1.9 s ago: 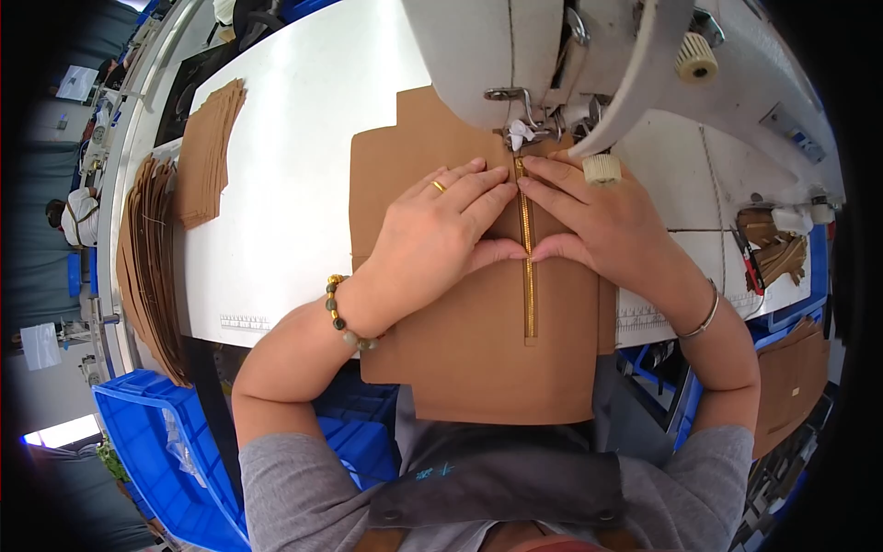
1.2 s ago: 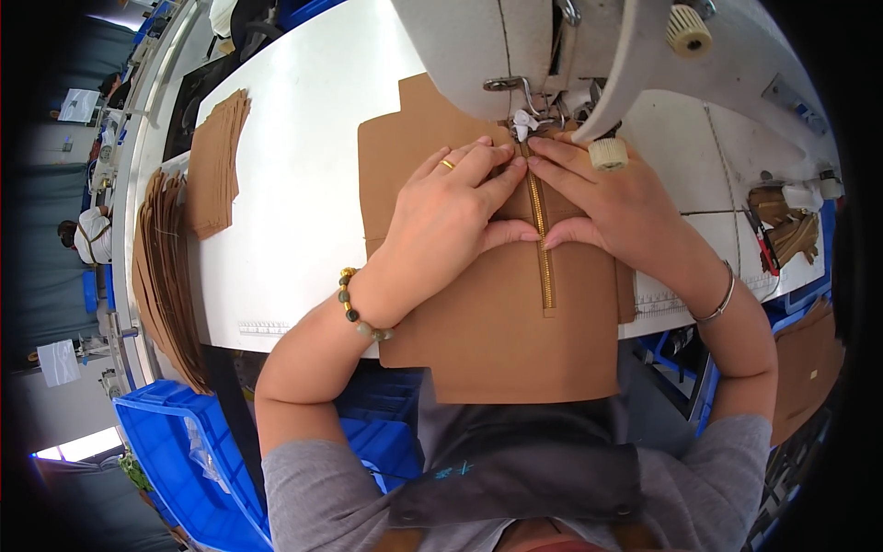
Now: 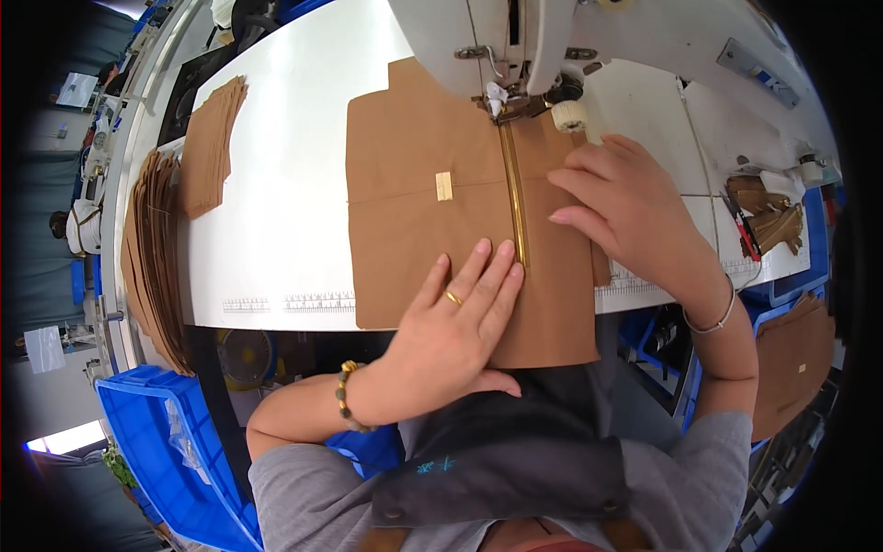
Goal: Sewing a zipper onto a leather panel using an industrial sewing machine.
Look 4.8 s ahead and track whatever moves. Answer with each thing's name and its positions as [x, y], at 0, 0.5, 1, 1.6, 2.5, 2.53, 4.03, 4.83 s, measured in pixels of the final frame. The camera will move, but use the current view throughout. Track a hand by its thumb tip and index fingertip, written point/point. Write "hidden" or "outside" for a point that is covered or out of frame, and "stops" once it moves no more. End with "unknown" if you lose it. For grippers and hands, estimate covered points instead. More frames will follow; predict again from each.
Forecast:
brown leather panel with gold zipper: [473, 193] [469, 196] [466, 195] [473, 195] [476, 195] [476, 194] [468, 178] [468, 158]
left hand: [506, 364]/[513, 262] [474, 250]/[463, 275] [458, 250]/[465, 266] [481, 327]/[525, 276] [505, 338]/[523, 281] [514, 343]/[523, 283] [508, 250]/[496, 154] [504, 232]/[496, 174]
right hand: [560, 215]/[567, 182] [554, 298]/[553, 281] [548, 296]/[539, 278] [554, 322]/[543, 297] [556, 325]/[554, 308] [561, 326]/[560, 311] [533, 250]/[523, 164] [531, 247]/[524, 196]

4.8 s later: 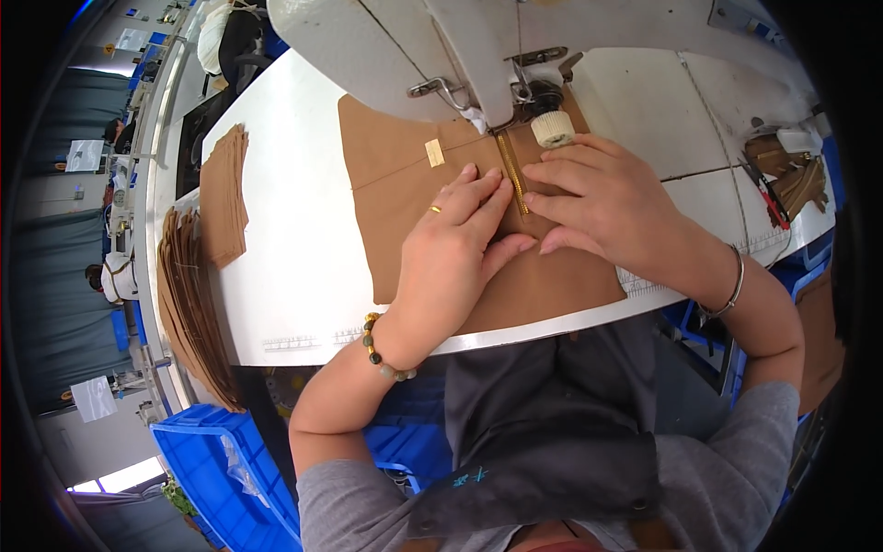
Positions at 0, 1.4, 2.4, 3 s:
brown leather panel with gold zipper: [472, 172] [452, 123] [433, 120] [434, 118]
left hand: [521, 243]/[503, 184] [516, 205]/[499, 153] [523, 201]/[496, 144] [523, 199]/[495, 142]
right hand: [550, 254]/[535, 202] [540, 200]/[524, 154] [540, 190]/[516, 141] [538, 186]/[514, 138]

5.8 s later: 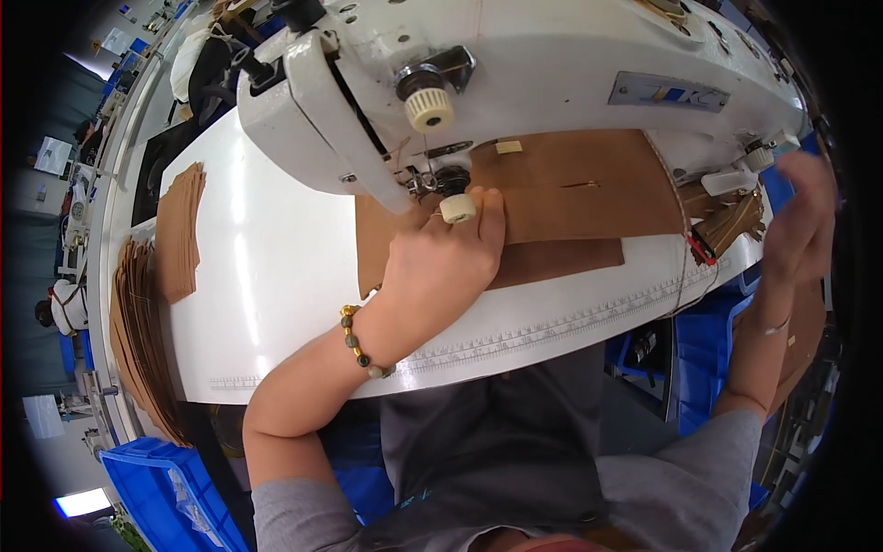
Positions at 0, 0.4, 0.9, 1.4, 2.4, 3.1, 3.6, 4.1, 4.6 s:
brown leather panel with gold zipper: [531, 193] [538, 186] [491, 192] [480, 183] [458, 178] [448, 186] [462, 186] [466, 188] [469, 183]
left hand: [459, 230]/[479, 194] [465, 254]/[492, 209] [411, 266]/[426, 222] [389, 252]/[413, 215] [408, 157]/[403, 117] [314, 140]/[299, 122] [428, 260]/[423, 222] [441, 252]/[432, 210] [453, 246]/[440, 206]
right hand: [800, 181]/[790, 147] [536, 228]/[538, 202] [667, 302]/[678, 264] [503, 238]/[484, 202] [476, 211]/[457, 195] [460, 276]/[439, 209] [470, 284]/[454, 207] [486, 276]/[451, 194] unknown

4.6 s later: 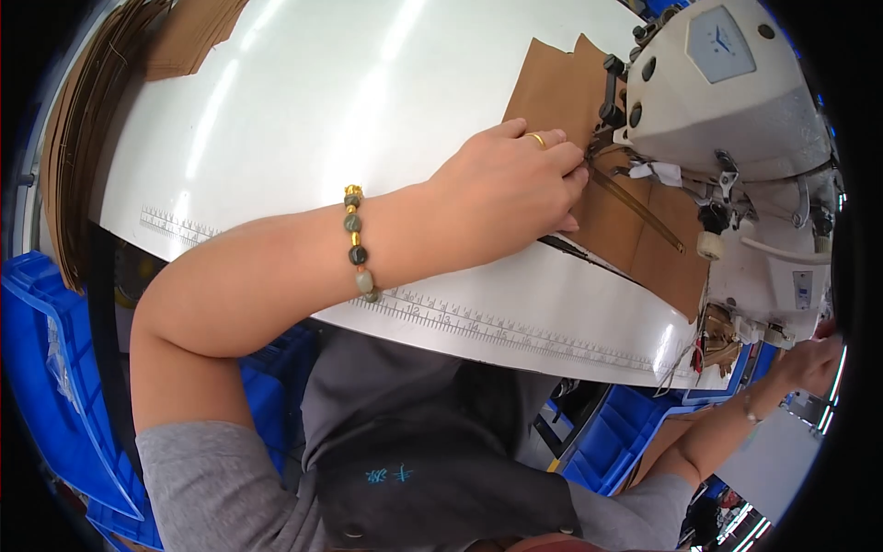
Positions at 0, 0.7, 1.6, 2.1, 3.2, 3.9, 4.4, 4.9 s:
brown leather panel with gold zipper: [621, 182] [619, 180] [619, 181] [620, 191] [639, 197] [642, 194] stops
left hand: [558, 219]/[574, 175] [567, 225]/[573, 176] [566, 224]/[572, 177] [554, 223]/[574, 173] [540, 213]/[559, 170] [544, 210]/[553, 168] [544, 200]/[553, 164] [545, 195]/[549, 165]
right hand: [831, 333]/[832, 316] [810, 340]/[806, 334] [798, 338]/[800, 327] unknown

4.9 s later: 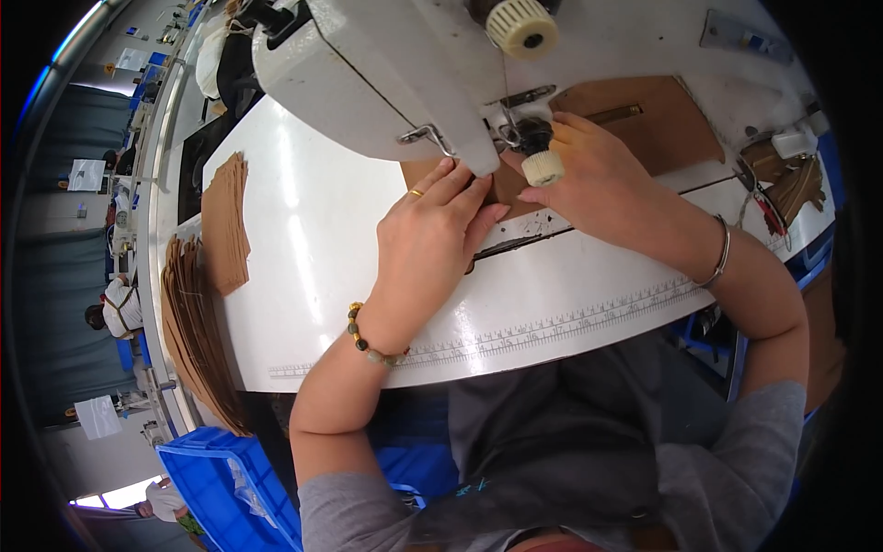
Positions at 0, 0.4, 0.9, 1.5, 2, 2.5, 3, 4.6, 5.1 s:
brown leather panel with gold zipper: [573, 121] [589, 161] [579, 251] [569, 250] [570, 250] [569, 250] [574, 246] [570, 241] [565, 247]
left hand: [495, 207]/[481, 182] [490, 212]/[476, 184] [494, 243]/[477, 195] [520, 263]/[489, 192] [516, 264]/[493, 189] [515, 260]/[486, 186] [521, 264]/[496, 191] [459, 321]/[468, 269] [520, 342]/[527, 316]
right hand: [526, 201]/[513, 155] [540, 216]/[521, 180] [532, 250]/[510, 192] [537, 246]/[509, 188] [533, 245]/[511, 182] [541, 257]/[516, 172] [545, 259]/[522, 177] [560, 394]/[526, 346] [620, 368]/[567, 328]

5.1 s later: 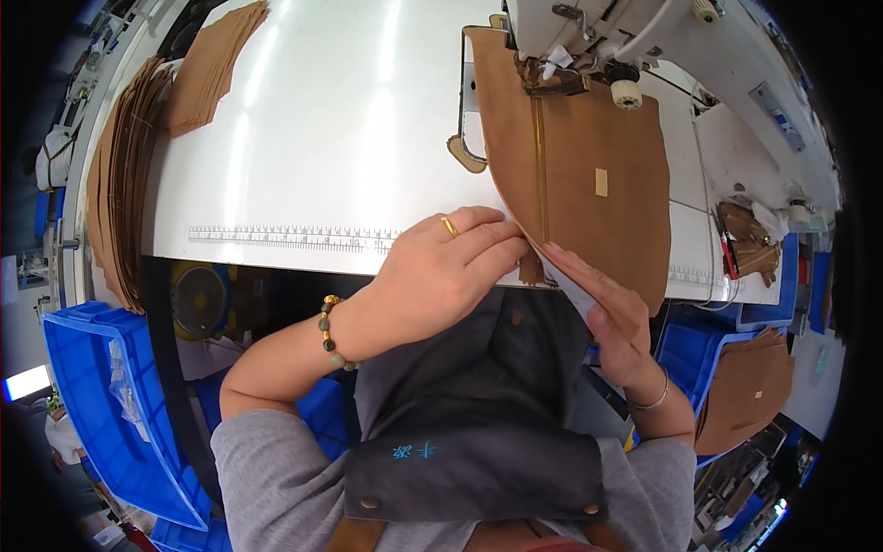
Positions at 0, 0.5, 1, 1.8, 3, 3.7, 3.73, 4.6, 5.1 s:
brown leather panel with gold zipper: [579, 186] [577, 184] [599, 177] [598, 182] [564, 193] stops
left hand: [500, 264]/[521, 237] [507, 288]/[520, 265] [513, 294]/[523, 257] [516, 294]/[513, 273] [476, 318]/[506, 286] [425, 284]/[453, 265] [426, 272]/[451, 251] [492, 235]/[518, 149] [509, 231]/[522, 126]
right hand: [596, 315]/[553, 263] [635, 320]/[581, 258] [654, 274]/[651, 238] [631, 200]/[630, 165] [521, 324]/[525, 260] [505, 346]/[516, 272] [505, 346]/[516, 272] [528, 259]/[538, 172] [537, 265]/[543, 175]

